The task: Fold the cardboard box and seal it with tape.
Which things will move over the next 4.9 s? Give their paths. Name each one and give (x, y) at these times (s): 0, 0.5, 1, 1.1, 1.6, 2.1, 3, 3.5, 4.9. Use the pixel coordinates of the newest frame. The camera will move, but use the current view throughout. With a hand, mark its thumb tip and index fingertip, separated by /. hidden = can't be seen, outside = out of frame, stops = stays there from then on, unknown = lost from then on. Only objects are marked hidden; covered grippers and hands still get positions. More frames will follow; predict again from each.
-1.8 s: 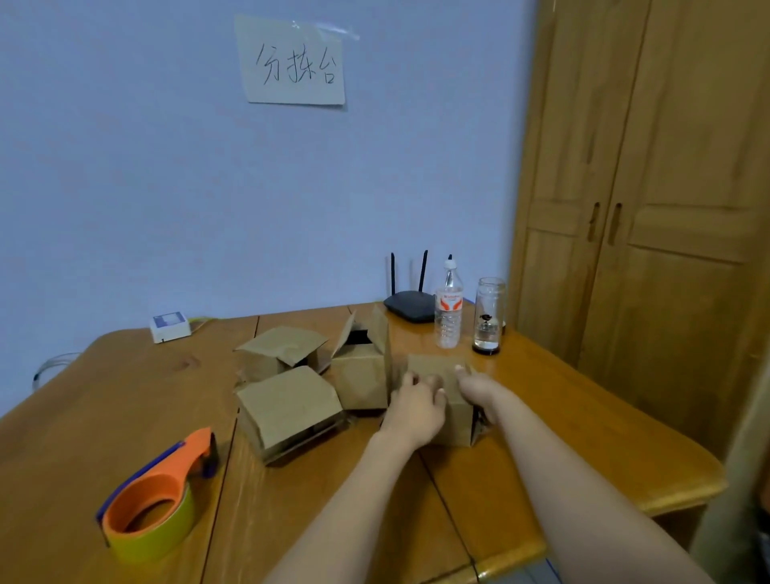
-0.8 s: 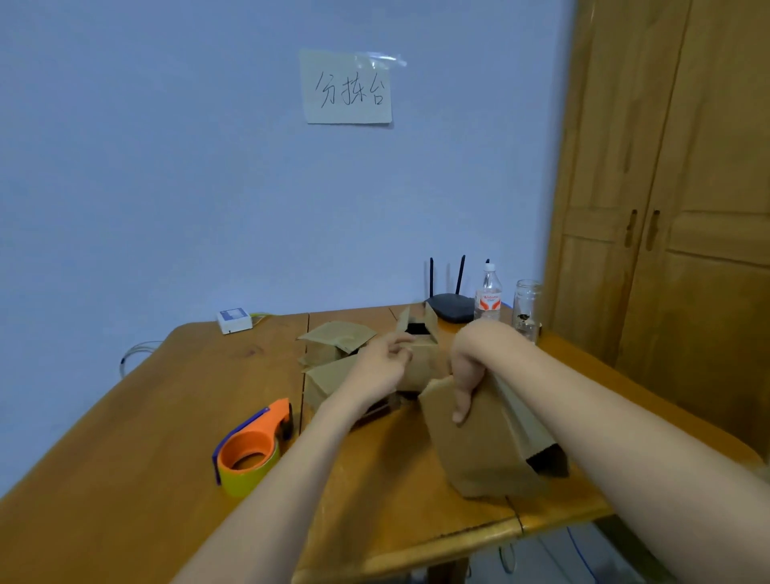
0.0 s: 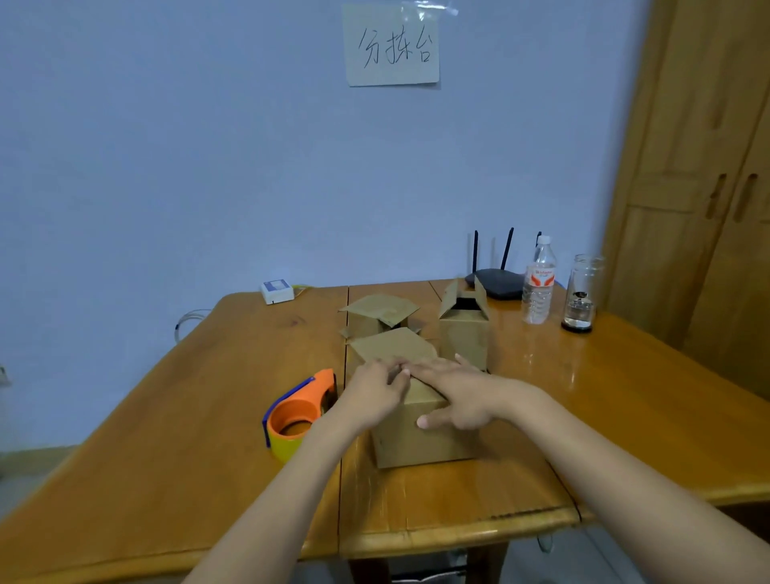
orange and blue tape dispenser with yellow roll: (298, 415) (298, 415) (298, 415) (298, 415) (298, 415) (301, 417) (394, 332) (403, 343) (427, 358)
left hand: (406, 369)/(411, 361) (372, 370)/(385, 354) (387, 377)/(390, 366) (388, 378)/(384, 362) (311, 369)/(318, 361) (298, 418)/(285, 405) (389, 334)/(387, 327) (388, 338)/(396, 316) (400, 350)/(421, 322)
right hand: (415, 417)/(402, 359) (374, 430)/(388, 362) (395, 376)/(394, 363) (403, 375)/(407, 362) (398, 367)/(406, 363) (396, 368)/(405, 365) (442, 364)/(418, 356) (477, 337)/(466, 330) (484, 362)/(476, 363)

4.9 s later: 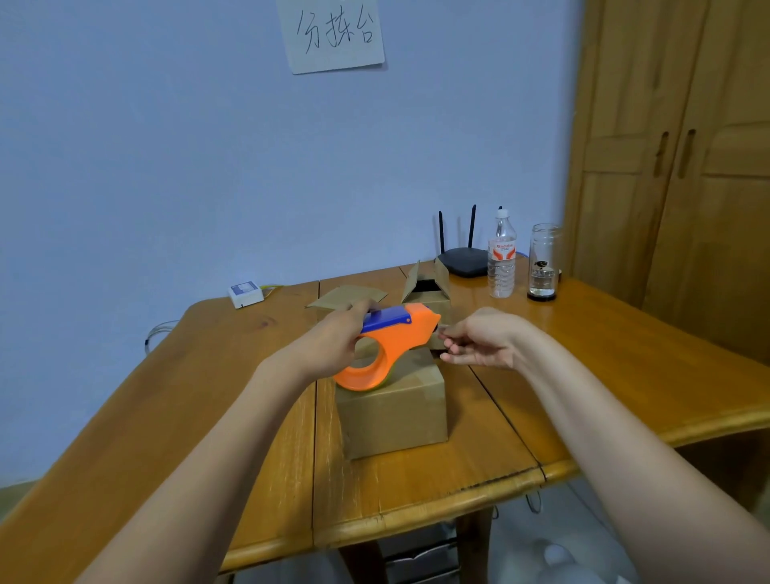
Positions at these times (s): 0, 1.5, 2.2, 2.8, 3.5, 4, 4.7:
orange and blue tape dispenser with yellow roll: (385, 343) (390, 348) (382, 348) (356, 344) (366, 347) (374, 351) (381, 354)
left hand: (361, 338)/(380, 308) (356, 335)/(382, 306) (356, 344)/(375, 312) (321, 330)/(346, 312) (321, 335)/(350, 310) (323, 339)/(352, 312) (330, 345)/(358, 313)
right hand: (444, 340)/(437, 342) (437, 339)/(434, 346) (437, 330)/(436, 334) (470, 321)/(473, 325) (460, 357)/(460, 361) (451, 367)/(450, 370) (452, 377)/(451, 381)

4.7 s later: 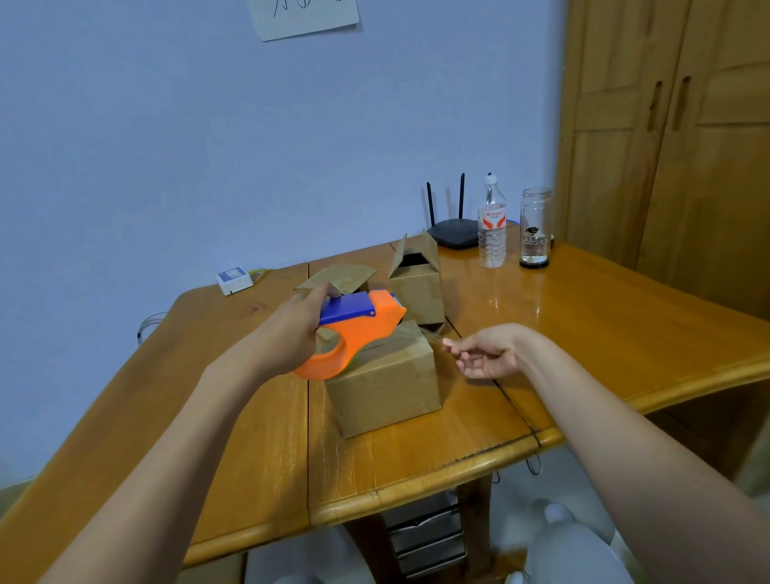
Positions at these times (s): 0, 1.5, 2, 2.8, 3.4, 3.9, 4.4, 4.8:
orange and blue tape dispenser with yellow roll: (350, 331) (355, 329) (355, 328) (317, 332) (320, 358) (322, 359) (323, 359) (317, 358)
left hand: (315, 326)/(341, 292) (318, 327)/(343, 293) (318, 325)/(344, 291) (267, 322)/(310, 293) (282, 356)/(315, 318) (282, 357)/(315, 320) (286, 361)/(314, 319) (281, 355)/(306, 319)
right hand: (443, 350)/(442, 354) (443, 353)/(430, 364) (381, 379)/(389, 312) (389, 386)/(397, 326) (373, 387)/(376, 313) (361, 388)/(370, 330) (345, 388)/(365, 334) (348, 383)/(363, 327)

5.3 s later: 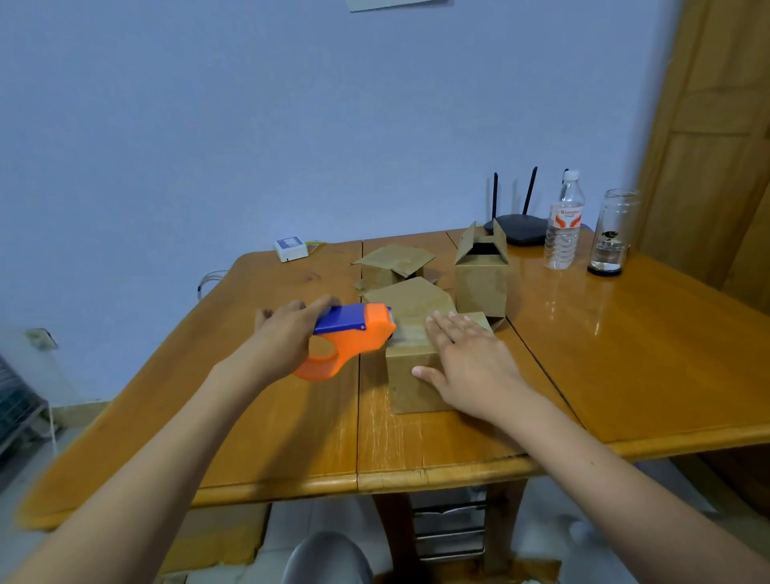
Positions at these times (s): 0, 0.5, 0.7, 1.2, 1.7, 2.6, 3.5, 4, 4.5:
orange and blue tape dispenser with yellow roll: (345, 337) (334, 353) (333, 352) (325, 348) (294, 361) (314, 376) (317, 347) (321, 348) (315, 365)
left hand: (308, 326)/(336, 299) (319, 346)/(341, 316) (318, 348)/(340, 315) (308, 347)/(332, 317) (280, 357)/(295, 327) (308, 352)/(336, 342) (325, 312)/(354, 318) (332, 300)/(355, 307) (351, 333)/(347, 331)
right hand: (411, 358)/(428, 307) (382, 364)/(403, 310) (379, 364)/(395, 311) (387, 361)/(398, 311) (387, 362)/(398, 312) (385, 386)/(373, 346) (380, 389)/(370, 350) (381, 391)/(374, 347) (383, 393)/(377, 353)

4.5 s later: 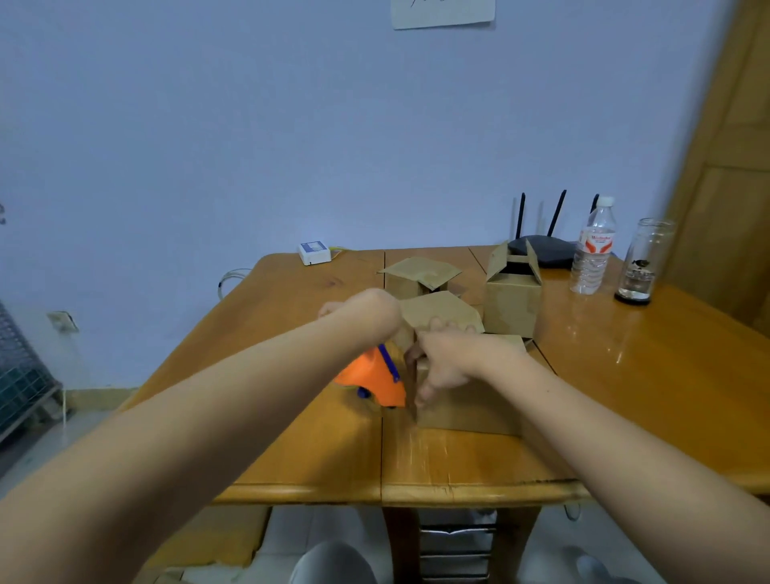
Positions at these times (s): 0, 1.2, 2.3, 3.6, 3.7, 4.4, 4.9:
orange and blue tape dispenser with yellow roll: (371, 372) (337, 411) (337, 411) (337, 411) (337, 411) (367, 315) (443, 309)
left hand: (386, 343)/(380, 340) (421, 321)/(411, 337) (419, 348)/(413, 396) (386, 336)/(390, 305) (339, 355)/(354, 316) (358, 325)/(357, 317) (409, 302)/(418, 285)
right hand: (415, 405)/(408, 365) (473, 328)/(491, 299) (489, 328)/(485, 340) (437, 337)/(442, 322) (438, 340)/(443, 324) (439, 339)/(446, 326) (466, 326)/(457, 338)

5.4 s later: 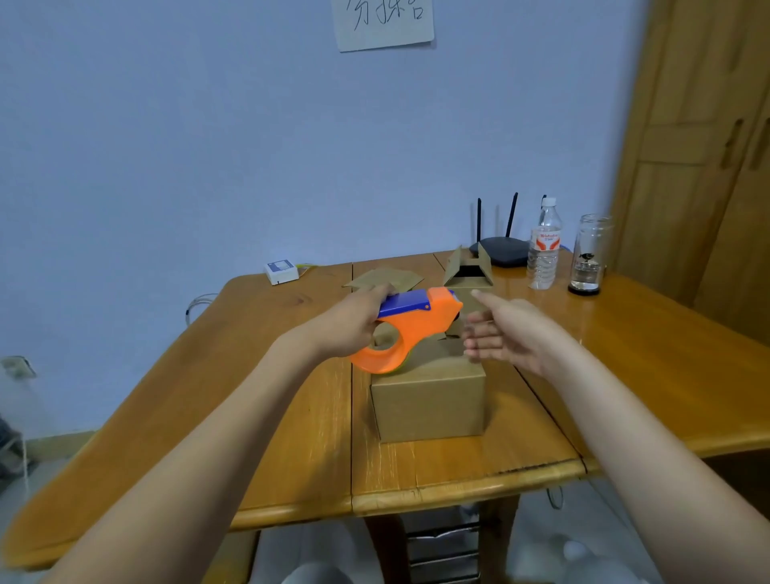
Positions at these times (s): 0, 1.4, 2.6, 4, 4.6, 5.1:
orange and blue tape dispenser with yellow roll: (405, 326) (437, 336) (454, 332) (441, 334) (433, 331) (440, 329)
left hand: (377, 320)/(398, 301) (396, 322)/(421, 308) (399, 317)/(420, 303) (386, 316)/(413, 301) (368, 311)/(392, 305) (377, 316)/(398, 303)
right hand: (470, 296)/(463, 324) (484, 344)/(481, 347) (495, 343)/(490, 346) (487, 344)/(488, 351) (514, 355)/(514, 365) (506, 368)/(502, 375)

